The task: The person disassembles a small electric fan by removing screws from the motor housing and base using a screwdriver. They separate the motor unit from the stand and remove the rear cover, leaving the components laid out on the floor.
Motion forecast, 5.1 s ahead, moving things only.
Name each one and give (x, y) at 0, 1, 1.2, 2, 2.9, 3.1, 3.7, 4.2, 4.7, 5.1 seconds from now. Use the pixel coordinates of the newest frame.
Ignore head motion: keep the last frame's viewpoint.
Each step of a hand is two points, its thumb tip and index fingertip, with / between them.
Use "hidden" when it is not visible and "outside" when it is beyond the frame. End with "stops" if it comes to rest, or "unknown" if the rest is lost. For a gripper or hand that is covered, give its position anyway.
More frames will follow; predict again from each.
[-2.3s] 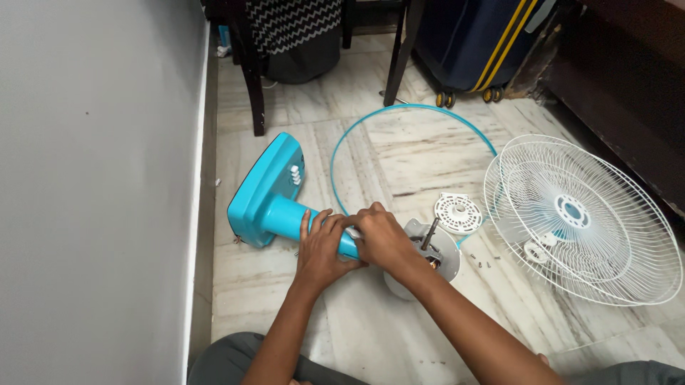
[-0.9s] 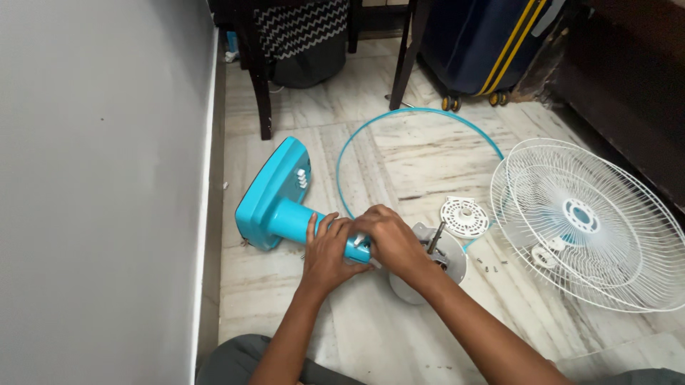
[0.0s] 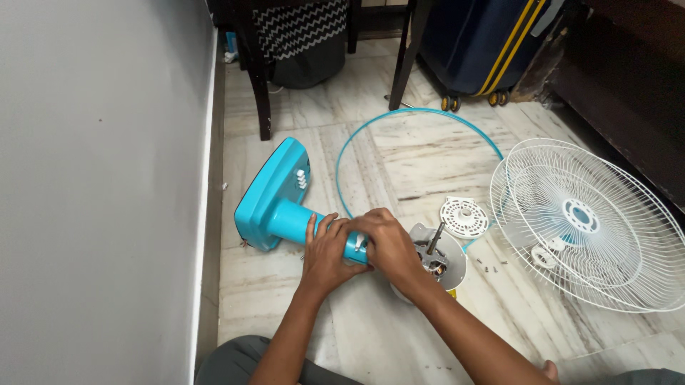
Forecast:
turquoise fan stand with motor: (310, 228) (309, 228) (310, 227) (316, 230) (326, 230) (327, 229) (320, 234) (343, 243) (351, 249) (349, 248)
white wing knob screw: (360, 242) (361, 231) (361, 235) (414, 230) (502, 288) stops
yellow screwdriver: (452, 293) (452, 293) (452, 293) (452, 293) (452, 293) (452, 293) (452, 267) (485, 252) (506, 243) (489, 222)
left hand: (371, 270)/(356, 226) (371, 268)/(356, 226) (372, 268)/(357, 226) (370, 270)/(357, 226) (363, 255)/(352, 224) (355, 245)/(355, 218) (317, 224)/(327, 225) (335, 234)/(353, 230) (356, 239)/(367, 243) (371, 246)/(381, 250)
right hand: (369, 240)/(350, 228) (358, 240)/(357, 213) (354, 244)/(363, 226) (419, 236)/(418, 221) (506, 296)/(509, 286) (504, 289)/(508, 274) (451, 279)/(448, 255) (464, 250)/(469, 245) (481, 243)/(494, 237) (480, 225)/(478, 217)

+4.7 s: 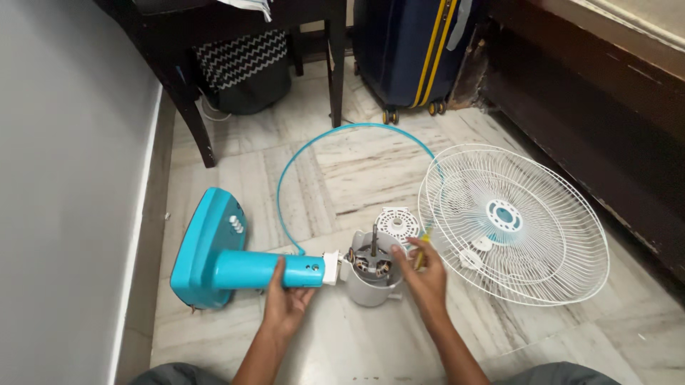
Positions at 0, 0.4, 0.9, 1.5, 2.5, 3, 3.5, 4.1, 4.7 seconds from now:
yellow screwdriver: (421, 251) (375, 236) (329, 242) (326, 244) (316, 246) (316, 244) (309, 247) (318, 244) (306, 242)
long metal bolt: (315, 267) (315, 267) (315, 267) (301, 247) (294, 246) (294, 246) (292, 246) (297, 253) (291, 260)
left hand: (281, 260)/(298, 261) (295, 266)/(312, 268) (297, 259)/(315, 266) stops
right hand: (397, 253)/(412, 245) (369, 240)/(367, 232) (320, 241)/(330, 237) (319, 245)/(326, 240) (308, 252)/(311, 235) (311, 249)/(312, 236) (314, 252)/(300, 235) (317, 245)/(320, 231) (306, 247)/(300, 230)

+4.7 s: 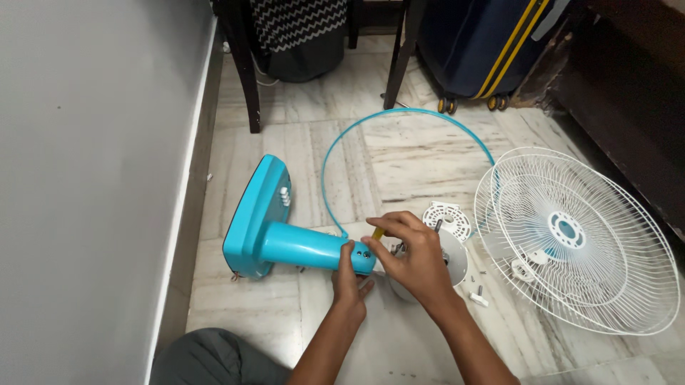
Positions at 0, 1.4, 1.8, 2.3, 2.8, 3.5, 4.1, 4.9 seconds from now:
right hand: (374, 240)/(371, 221) (370, 234)/(381, 232) (386, 251)/(382, 245) (376, 246)/(392, 240) (394, 252)/(379, 252) (381, 247)/(395, 245) (375, 255)/(366, 237) (388, 247)/(376, 246)

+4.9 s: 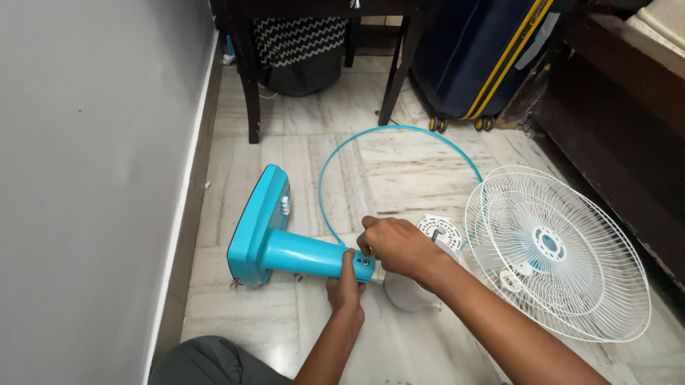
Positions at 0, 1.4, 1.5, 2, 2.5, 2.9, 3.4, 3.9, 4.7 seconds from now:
right hand: (385, 255)/(374, 254) (376, 257)/(386, 250) (377, 260)/(384, 251) (376, 258)/(373, 246) (378, 254)/(381, 251) (379, 264)/(367, 252) (378, 257)/(382, 252) (392, 258)/(388, 263) (377, 257)/(371, 252)

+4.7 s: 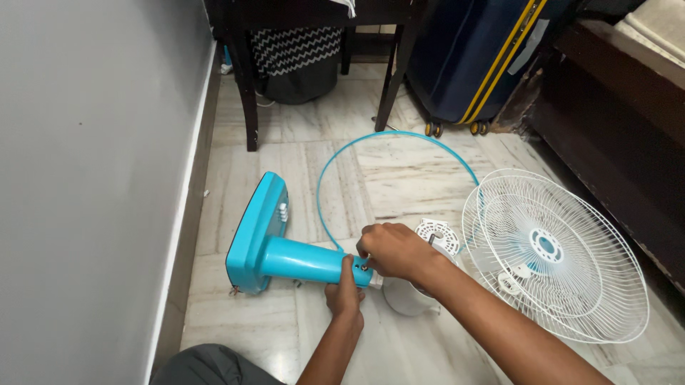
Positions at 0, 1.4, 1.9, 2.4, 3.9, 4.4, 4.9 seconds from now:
yellow screwdriver: (369, 260) (365, 271) (368, 269) (371, 269) (419, 290) stops
small metal nut: hidden hidden hidden hidden (380, 307) (389, 319) (393, 324)
left hand: (351, 256)/(356, 268) (350, 255)/(355, 269) (349, 256)/(353, 264) (348, 256)/(356, 265) (372, 314)/(367, 304) (381, 324)/(381, 312) (349, 296)/(347, 286)
right hand: (374, 262)/(368, 257) (367, 278)/(369, 264) (372, 273)/(368, 265) (374, 272)/(367, 264) (412, 290)/(411, 281) stops

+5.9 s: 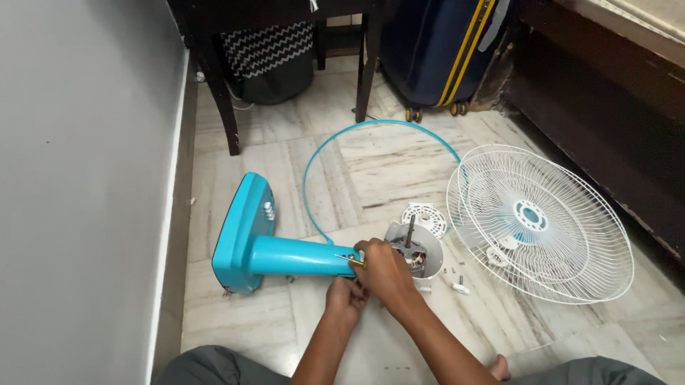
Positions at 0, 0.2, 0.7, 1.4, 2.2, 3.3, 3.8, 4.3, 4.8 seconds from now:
yellow screwdriver: (358, 262) (354, 262) (376, 271) (398, 318) (404, 313) (432, 275) stops
long metal bolt: (355, 256) (356, 257) (360, 260) (386, 306) (388, 303) (410, 260) stops
small metal nut: hidden hidden hidden hidden (385, 299) (400, 251) (409, 236) stops
left hand: (358, 289)/(358, 266) (358, 290)/(358, 268) (355, 277)/(358, 267) (359, 294)/(366, 289) (379, 303)/(381, 297) (393, 266)/(396, 253) (402, 257)/(406, 239) stops
right hand: (354, 265)/(357, 250) (354, 262)/(355, 253) (364, 272)/(363, 264) (398, 318)/(393, 313) (397, 314)/(394, 305) (420, 273)/(418, 265) (416, 267)/(417, 259) (418, 267)/(420, 257) (421, 268)/(424, 255)

